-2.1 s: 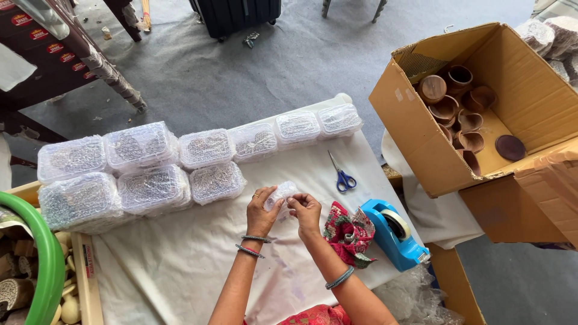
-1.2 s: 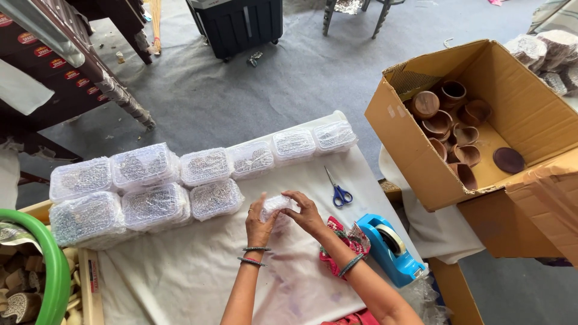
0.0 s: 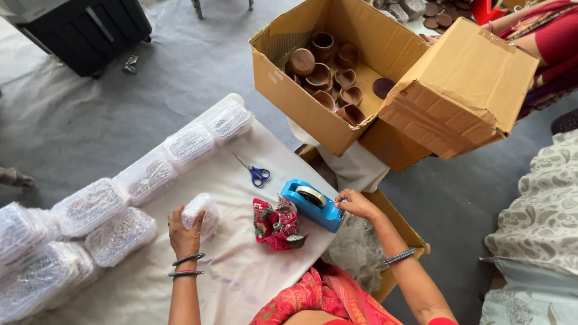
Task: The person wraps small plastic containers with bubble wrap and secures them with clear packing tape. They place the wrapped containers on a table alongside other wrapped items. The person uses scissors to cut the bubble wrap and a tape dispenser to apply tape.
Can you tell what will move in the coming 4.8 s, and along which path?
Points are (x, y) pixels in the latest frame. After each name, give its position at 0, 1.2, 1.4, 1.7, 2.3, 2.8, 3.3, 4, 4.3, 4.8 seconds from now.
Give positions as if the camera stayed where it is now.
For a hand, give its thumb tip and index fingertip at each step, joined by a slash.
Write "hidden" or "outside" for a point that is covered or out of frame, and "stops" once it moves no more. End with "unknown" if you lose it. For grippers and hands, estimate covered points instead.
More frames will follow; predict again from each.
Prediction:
small bubble-wrapped plastic container: (201, 214) (197, 217) (201, 214) (200, 220) (202, 221) (199, 228) (202, 224) (202, 221) stops
left hand: (204, 212)/(184, 206) (199, 215)/(179, 211) (198, 217)/(178, 213) (203, 223)/(184, 218) (208, 224)/(188, 220) stops
right hand: (336, 205)/(338, 203) (352, 217)/(354, 219) (355, 215)/(356, 216) (358, 209)/(359, 207) (207, 217)/(212, 218) (194, 215)/(194, 213) (208, 222)/(209, 214) (209, 245)/(195, 217) (210, 238)/(203, 207) (215, 249)/(209, 213)

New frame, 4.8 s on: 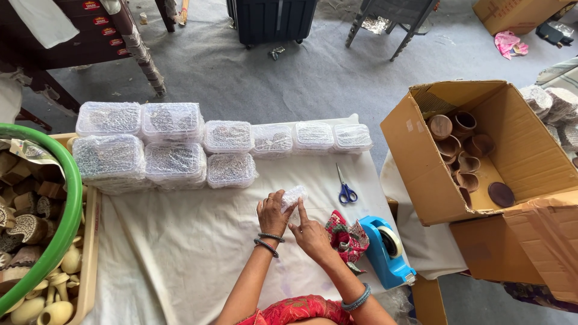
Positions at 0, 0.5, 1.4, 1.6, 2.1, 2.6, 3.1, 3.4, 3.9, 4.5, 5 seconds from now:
right hand: (289, 227)/(302, 196) (295, 225)/(303, 196) (297, 221)/(302, 196) (298, 224)/(303, 198) (300, 226)/(303, 202) (303, 230)/(301, 203) (306, 207)/(303, 210) (301, 205)/(303, 209) (302, 202)/(300, 207) (299, 201)/(297, 206) (310, 203)/(314, 200)

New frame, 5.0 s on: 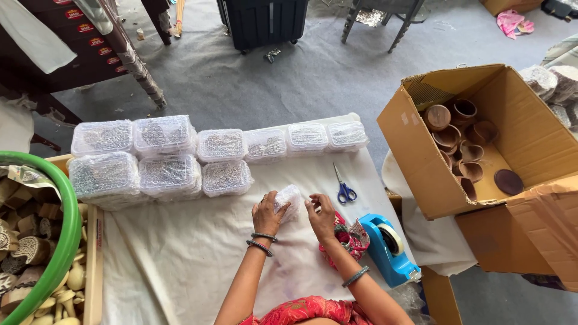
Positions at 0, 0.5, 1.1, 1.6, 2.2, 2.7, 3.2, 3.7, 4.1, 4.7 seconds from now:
left hand: (290, 203)/(276, 192) (287, 204)/(275, 192) (288, 204)/(273, 185) (289, 195)/(283, 185) (284, 189)/(277, 179) (286, 187)/(279, 176) (284, 186)/(277, 175) (284, 186)/(277, 176) (283, 188)/(276, 177) (287, 193)/(280, 181)
right hand: (306, 201)/(311, 197) (290, 205)/(281, 194) (298, 201)/(298, 184) (301, 204)/(298, 185) (428, 241)/(428, 238) (412, 250)/(411, 249) (415, 255)/(414, 255) (419, 270)/(419, 273) (420, 283)/(422, 284) (302, 205)/(301, 206)

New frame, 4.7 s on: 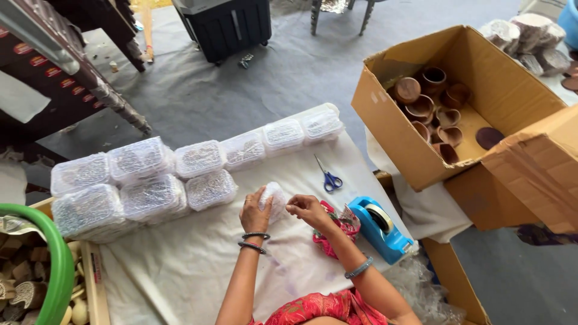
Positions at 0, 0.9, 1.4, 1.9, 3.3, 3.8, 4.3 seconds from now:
right hand: (287, 207)/(287, 208) (275, 196)/(288, 202) (298, 208)/(301, 211) (387, 231)/(386, 233) (410, 242)/(409, 243) (410, 251)/(411, 252) (344, 222)/(345, 222)

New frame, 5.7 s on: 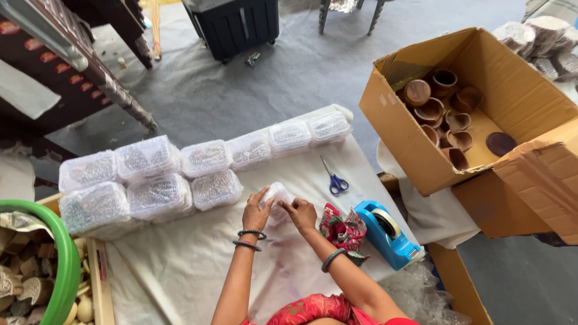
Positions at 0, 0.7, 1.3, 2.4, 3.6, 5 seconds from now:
small bubble-wrapped plastic container: (277, 201) (279, 208) (283, 218) stops
left hand: (273, 199)/(268, 186) (261, 205)/(254, 195) (270, 215)/(263, 205) (277, 220)/(270, 204) (278, 221)/(275, 207) (273, 214)/(274, 205)
right hand: (278, 201)/(292, 212) (296, 217)/(297, 205) (300, 216)/(297, 205) (297, 217)/(300, 203) (281, 224)/(286, 205) (298, 213)/(296, 202)

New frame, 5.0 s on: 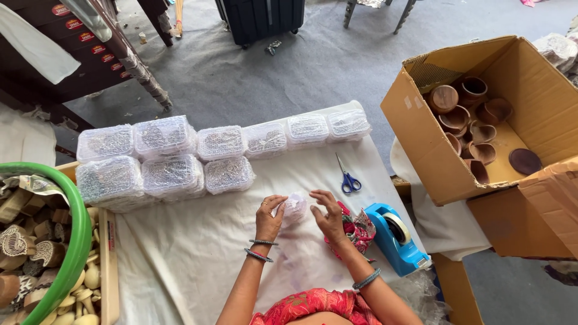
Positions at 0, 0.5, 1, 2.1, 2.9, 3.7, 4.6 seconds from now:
right hand: (310, 207)/(309, 195) (298, 210)/(299, 205) (294, 205)/(295, 202) (292, 206)/(290, 195) (352, 206)/(355, 194) (422, 242)/(421, 239) (435, 260)/(433, 265)

